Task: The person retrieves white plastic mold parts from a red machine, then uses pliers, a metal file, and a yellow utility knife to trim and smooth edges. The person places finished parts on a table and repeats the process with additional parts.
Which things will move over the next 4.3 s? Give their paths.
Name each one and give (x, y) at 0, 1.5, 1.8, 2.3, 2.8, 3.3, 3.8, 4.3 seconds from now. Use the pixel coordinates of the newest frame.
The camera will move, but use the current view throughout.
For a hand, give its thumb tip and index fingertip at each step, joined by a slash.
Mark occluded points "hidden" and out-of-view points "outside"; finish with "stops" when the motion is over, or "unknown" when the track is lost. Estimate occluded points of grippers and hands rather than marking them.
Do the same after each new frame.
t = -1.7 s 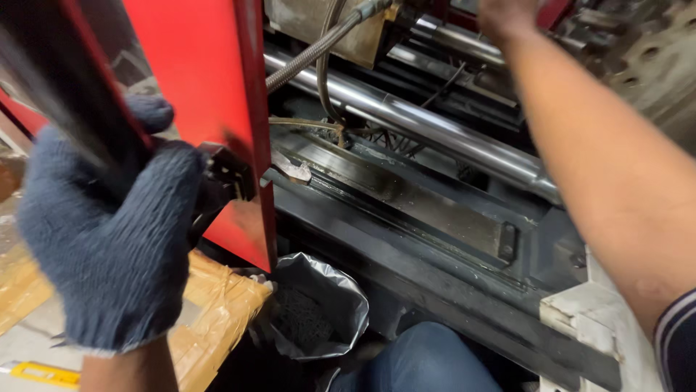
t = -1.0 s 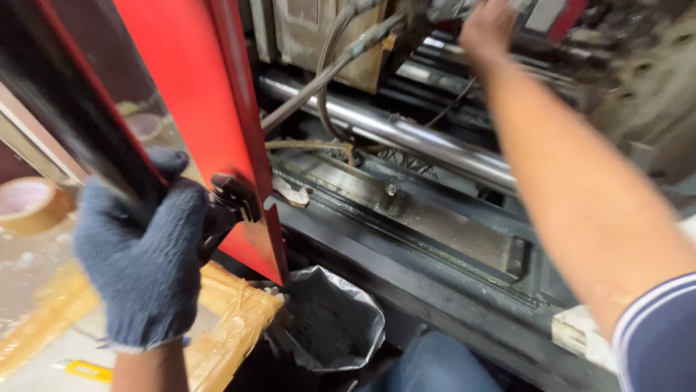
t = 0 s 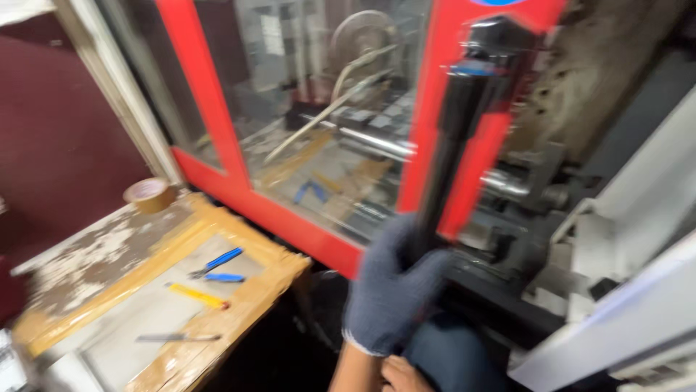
red sliding machine door with window: (343, 120) (348, 362) stops
blue-handled cutting pliers: (217, 269) (193, 333) outside outside outside outside outside outside
left hand: (447, 256)/(435, 223) outside outside outside outside outside outside outside
right hand: (369, 383)/(373, 374) (232, 308)/(227, 282) (322, 359)/(310, 356) outside outside outside (372, 380)/(361, 389) outside

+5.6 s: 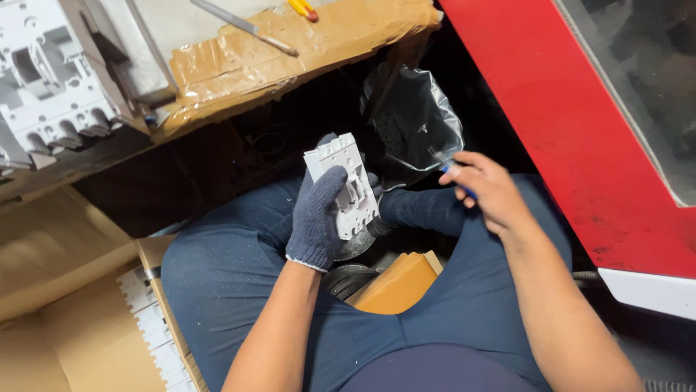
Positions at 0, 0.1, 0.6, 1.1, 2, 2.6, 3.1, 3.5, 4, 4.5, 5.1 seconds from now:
white plastic molded housing: (343, 186) (342, 186) (360, 187) (366, 180) (263, 68) (255, 15) (262, 12) (248, 1) (258, 22) (422, 191) (252, 7)
blue-handled cutting pliers: (451, 171) (470, 170) (431, 82) outside stops
flat metal file: (245, 26) (245, 26) (245, 26) (245, 26) (402, 144) (310, 97) (307, 86) (297, 71) (361, 147) (445, 93) (408, 102)
left hand: (341, 175)/(339, 139) (337, 174)/(333, 136) (361, 179)/(347, 141) (371, 183)/(356, 143) (281, 69)/(280, 45) (278, 29)/outside (275, 27)/outside (272, 27)/outside (274, 29)/outside (416, 208)/(396, 164) (261, 4)/outside
right hand: (454, 172)/(448, 158) (468, 161)/(461, 152) (418, 100)/(430, 65) outside (405, 139)/(393, 150) (325, 107)/(321, 126) (298, 78)/(296, 98) (292, 72)/(292, 93) (369, 152)/(363, 163) (445, 116)/(431, 124) (423, 116)/(405, 132)

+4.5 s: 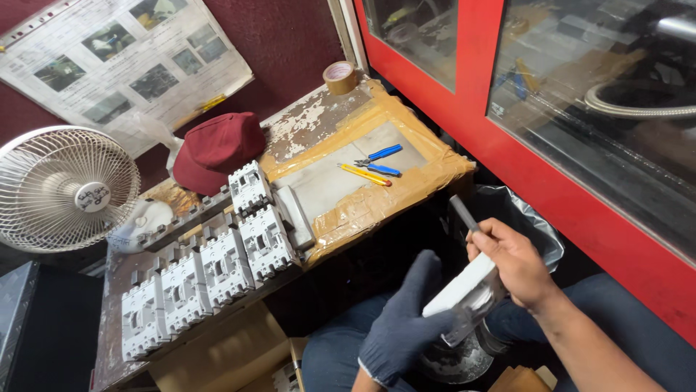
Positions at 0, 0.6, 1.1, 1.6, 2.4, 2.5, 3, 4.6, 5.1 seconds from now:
white plastic molded housing: (465, 296) (343, 197) (349, 199) (347, 195) (352, 208) (380, 233) (413, 298) hidden (430, 304)
flat metal file: (471, 223) (443, 232) (379, 232) (367, 214) (442, 277) (462, 274) (466, 268) hidden hidden
yellow utility knife: (365, 174) (365, 174) (365, 174) (365, 174) (365, 174) (365, 174) (365, 174) hidden (488, 282)
left hand: (455, 309)/(440, 277) (346, 196)/(341, 177) (356, 205)/(348, 181) (352, 200)/(347, 184) (355, 207)/(351, 187) (368, 234)/(367, 214) (406, 305)/(402, 284) (424, 279)/(417, 275) (428, 304)/(427, 282)
right hand: (475, 239)/(467, 245) (455, 241)/(445, 253) (381, 233)/(381, 245) (365, 220)/(364, 229) (447, 281)/(445, 293) (467, 280)/(462, 292) (474, 278)/(465, 273) unknown

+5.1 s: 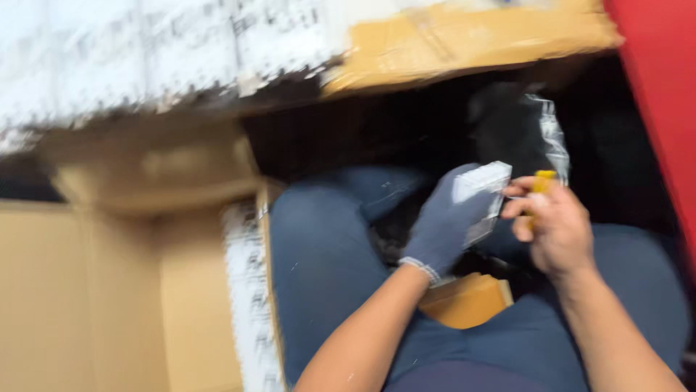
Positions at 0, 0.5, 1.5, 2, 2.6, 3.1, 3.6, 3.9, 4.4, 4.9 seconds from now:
white plastic molded housing: (483, 196) (508, 215) (470, 180) (459, 169) (468, 164) (460, 165) (452, 168) (454, 168) (461, 163) (495, 174)
yellow utility knife: (539, 194) (555, 193) (492, 223) (460, 254) (482, 233) (473, 228) (511, 206) (506, 204) (506, 211) (525, 208)
left hand: (487, 195)/(486, 170) (502, 174)/(515, 167) (452, 149)/(480, 147) (448, 147)/(460, 139) (460, 153)/(466, 123) (454, 153)/(460, 125) (427, 143)/(453, 127) (430, 142)/(454, 127) (437, 143)/(461, 121) (469, 153)/(499, 121)
right hand: (536, 198)/(523, 185) (526, 207)/(531, 191) (492, 227)/(491, 223) (463, 256)/(457, 261) (479, 240)/(480, 228) (472, 241)/(477, 223) (512, 216)/(519, 199) (508, 212)/(515, 197) (501, 212)/(494, 206) (506, 212)/(510, 191)

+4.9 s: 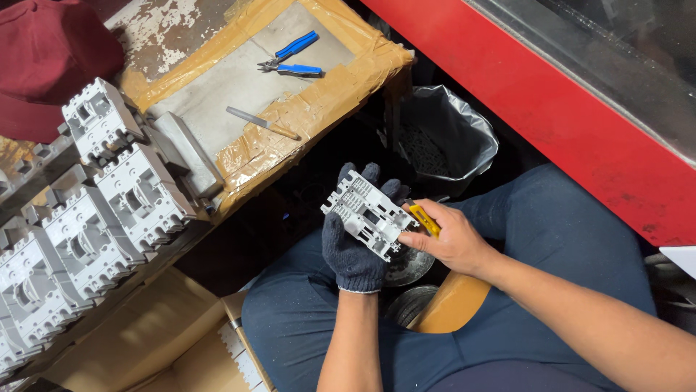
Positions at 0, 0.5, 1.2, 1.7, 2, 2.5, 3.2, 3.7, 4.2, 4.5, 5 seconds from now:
white plastic molded housing: (369, 215) (374, 214) (372, 216) (419, 249) (402, 237) (370, 226) (364, 223) stops
yellow utility knife: (424, 219) (405, 233) (422, 230) (453, 188) (454, 178) (408, 257) (423, 235) (421, 233) (425, 237) (417, 242) (442, 233)
left hand: (332, 215)/(352, 170) (340, 216)/(355, 173) (329, 217)/(353, 175) (382, 205)/(421, 190) (371, 197)/(392, 174) (326, 199)/(349, 178) (322, 197)/(342, 177) (328, 199)/(342, 175) (326, 201)/(337, 175) stops
right hand: (406, 233)/(406, 209) (413, 248)/(427, 247) (423, 237)/(420, 225) (437, 219)/(429, 194) (460, 185)/(443, 196) (415, 259)/(419, 256) (432, 244)/(414, 223) (431, 242)/(411, 222) (431, 243)/(418, 230) (422, 249)/(410, 233) (430, 239)/(420, 231)

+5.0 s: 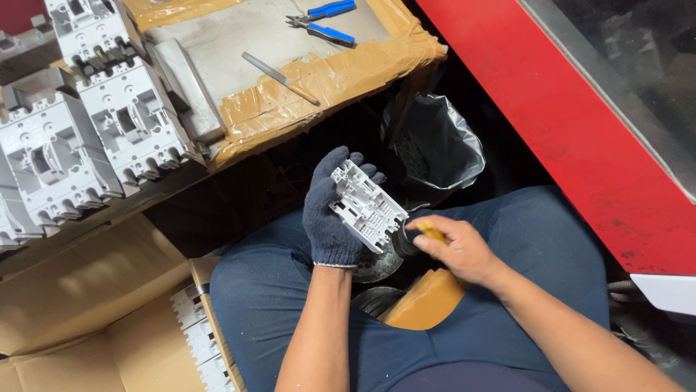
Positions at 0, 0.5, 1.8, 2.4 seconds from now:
white plastic molded housing: (367, 206) (381, 210) (74, 70) (79, 64)
yellow utility knife: (432, 233) (446, 222) (436, 223) (419, 226)
left hand: (330, 182)/(341, 153) (339, 193)/(359, 143) (56, 18)/(58, 16) outside/(39, 29)
right hand: (419, 237)/(409, 228) (424, 233)/(418, 214) (421, 231)/(418, 225) (412, 237)/(404, 218)

